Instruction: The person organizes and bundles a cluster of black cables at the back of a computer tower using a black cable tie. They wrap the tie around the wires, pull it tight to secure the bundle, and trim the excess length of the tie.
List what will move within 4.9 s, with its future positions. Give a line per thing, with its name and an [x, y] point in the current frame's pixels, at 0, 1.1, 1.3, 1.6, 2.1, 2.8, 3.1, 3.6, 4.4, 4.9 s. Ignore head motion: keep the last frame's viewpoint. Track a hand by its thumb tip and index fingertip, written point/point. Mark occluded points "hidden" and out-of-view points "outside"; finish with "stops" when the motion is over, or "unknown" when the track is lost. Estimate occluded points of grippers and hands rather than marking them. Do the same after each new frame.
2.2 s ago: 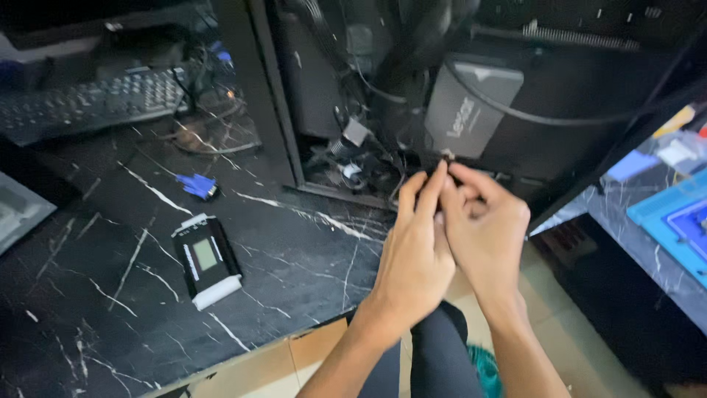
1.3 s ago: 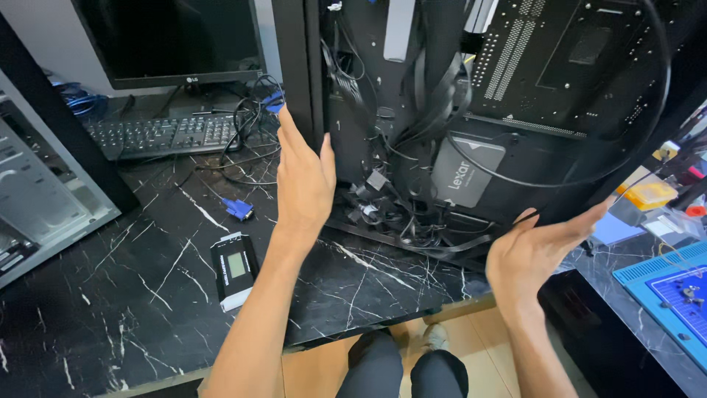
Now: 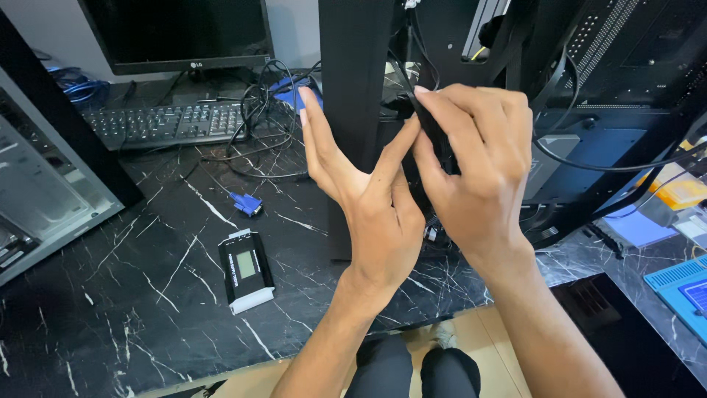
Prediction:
black computer tower: [503, 88] [504, 107] stops
bundle of black cables with white connectors: [426, 117] [411, 99] [421, 107] [433, 120] [408, 105] [399, 93] [402, 81] [391, 83] [396, 91] [391, 78]
left hand: [377, 161]/[421, 116] [388, 118]/[392, 102] [389, 124]/[390, 120] [378, 136]/[402, 120] [382, 120]/[409, 96] [374, 147]/[363, 117] [374, 149]/[341, 121] [368, 154]/[346, 125] [367, 155]/[348, 127] [366, 158]/[349, 132]
right hand: [427, 111]/[419, 93] [412, 123]/[406, 127] [409, 123]/[442, 98] [410, 147]/[414, 136] [413, 96]/[414, 94] [399, 94]/[405, 97] [386, 87]/[407, 101] [392, 93]/[401, 91] [398, 116]/[402, 84] [395, 76]/[403, 88]

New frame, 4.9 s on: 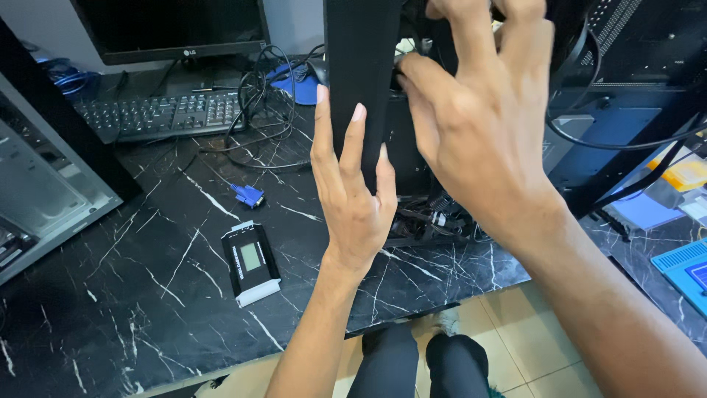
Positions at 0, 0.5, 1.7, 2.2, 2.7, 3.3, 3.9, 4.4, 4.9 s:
bundle of black cables with white connectors: [407, 53] [404, 51] [404, 56] [408, 57] [453, 44] [409, 43] [409, 59] [407, 52] [409, 52]
left hand: [375, 142]/[359, 114] [371, 142]/[362, 113] [374, 144]/[365, 119] [385, 147]/[370, 118] [390, 143]/[383, 114] [385, 145]/[372, 123] [384, 147]/[375, 121] [378, 142]/[373, 119] [376, 140]/[373, 119]
right hand: [408, 52]/[416, 66] [440, 62]/[423, 75] [403, 65]/[419, 58] [408, 66]/[452, 65] [449, 51]/[450, 64] [408, 61]/[428, 71] [406, 74]/[426, 68] [407, 69]/[417, 73] [401, 70]/[407, 67]

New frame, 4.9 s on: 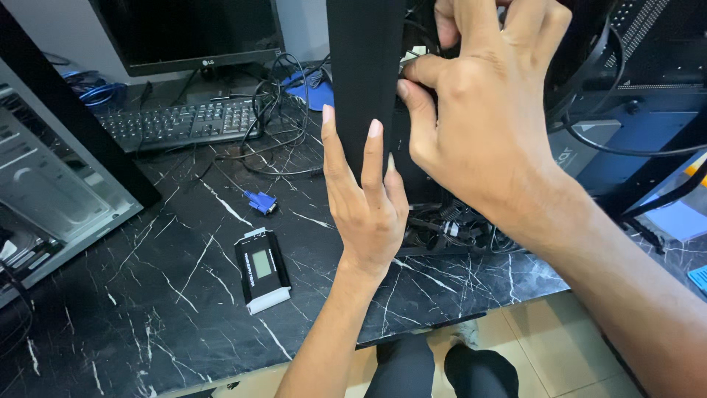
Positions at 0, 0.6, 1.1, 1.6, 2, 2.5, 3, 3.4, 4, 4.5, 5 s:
bundle of black cables with white connectors: [413, 60] [417, 64] [419, 58] [423, 59] [419, 58] [427, 55] [419, 58] stops
left hand: [381, 150]/[375, 130] [379, 153]/[376, 134] [381, 155]/[376, 134] [381, 155]/[378, 135] [386, 155]/[380, 133] [392, 161]/[420, 136] [415, 152]/[407, 118] stops
right hand: [405, 78]/[411, 75] [413, 67]/[436, 100] [413, 76]/[435, 82] [449, 62]/[443, 92] [435, 80]/[441, 84] [411, 74]/[415, 79] [418, 78]/[425, 82] [421, 83]/[450, 107] [422, 83]/[438, 94] [452, 83]/[445, 105] [422, 97]/[405, 88]

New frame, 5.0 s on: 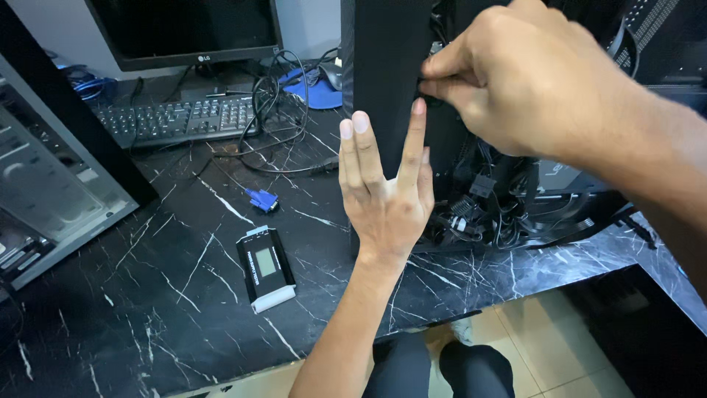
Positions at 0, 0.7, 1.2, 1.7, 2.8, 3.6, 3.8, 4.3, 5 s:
bundle of black cables with white connectors: [435, 49] [438, 72] [432, 54] [438, 49] [457, 45] stops
right hand: [436, 88]/[418, 80] [440, 89]/[422, 78] [456, 73]/[457, 101] [462, 74]/[435, 112] [451, 68]/[447, 72] [465, 60]/[463, 75] [458, 61]/[462, 75] [436, 69]/[452, 73] [436, 73]/[445, 92]

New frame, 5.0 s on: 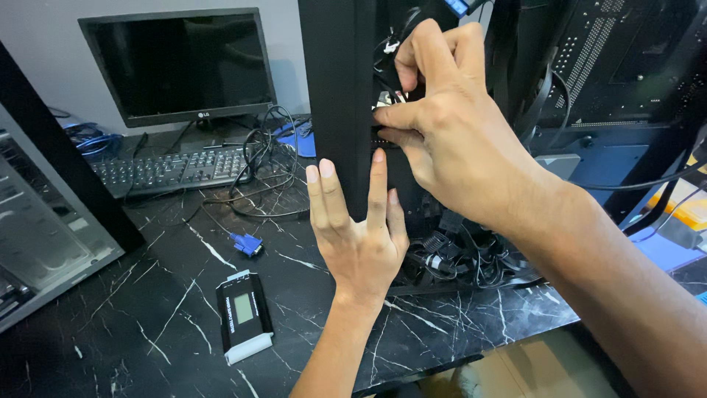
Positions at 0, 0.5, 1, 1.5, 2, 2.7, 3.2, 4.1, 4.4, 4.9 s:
bundle of black cables with white connectors: [391, 99] [386, 103] [383, 103] [384, 102] [380, 106] [383, 114] [407, 128] [398, 108] [387, 110] [395, 109]
left hand: [389, 188]/[380, 158] [394, 189]/[377, 153] [384, 164]/[373, 124] [387, 159]/[377, 126] [374, 158]/[377, 131] [383, 203]/[381, 174] [388, 212]/[381, 180] [381, 214]/[378, 182] [394, 215]/[377, 181] [397, 215]/[376, 181]
right hand: [376, 124]/[388, 140] [384, 122]/[387, 125] [392, 138]/[385, 118] [395, 123]/[387, 129] [388, 124]/[387, 134] [407, 144]/[385, 128] [393, 138]/[392, 126] [397, 116]/[411, 133] [385, 108]/[396, 131] [397, 102]/[409, 136]

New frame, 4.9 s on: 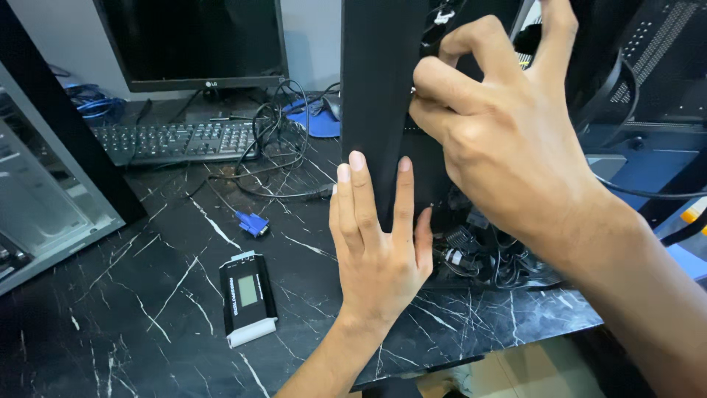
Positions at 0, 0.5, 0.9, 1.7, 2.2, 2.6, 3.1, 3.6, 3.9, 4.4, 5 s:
bundle of black cables with white connectors: [430, 85] [439, 85] [425, 82] [450, 122] [440, 100] [459, 143] stops
black power cable with connector: [441, 265] [441, 265] [441, 265] [441, 265] [441, 265] [441, 265] [424, 282] [415, 275] [414, 280] [409, 286] [412, 273]
left hand: [424, 204]/[407, 165] [414, 207]/[406, 168] [416, 206]/[407, 167] [415, 209]/[405, 168] [414, 209]/[404, 169] [388, 271]/[380, 245] [416, 293]/[404, 266] [413, 281]/[404, 262] [410, 283]/[404, 262] [401, 287]/[399, 272] [408, 274]/[407, 266]
right hand: [442, 76]/[451, 117] [447, 88]/[444, 96] [437, 91]/[430, 113] [435, 125]/[468, 120] [442, 106]/[457, 100] [499, 274]/[515, 248] [446, 314]/[452, 291] [433, 301]/[432, 295] [432, 301]/[434, 294] [425, 306]/[428, 296] [415, 288]/[419, 289]

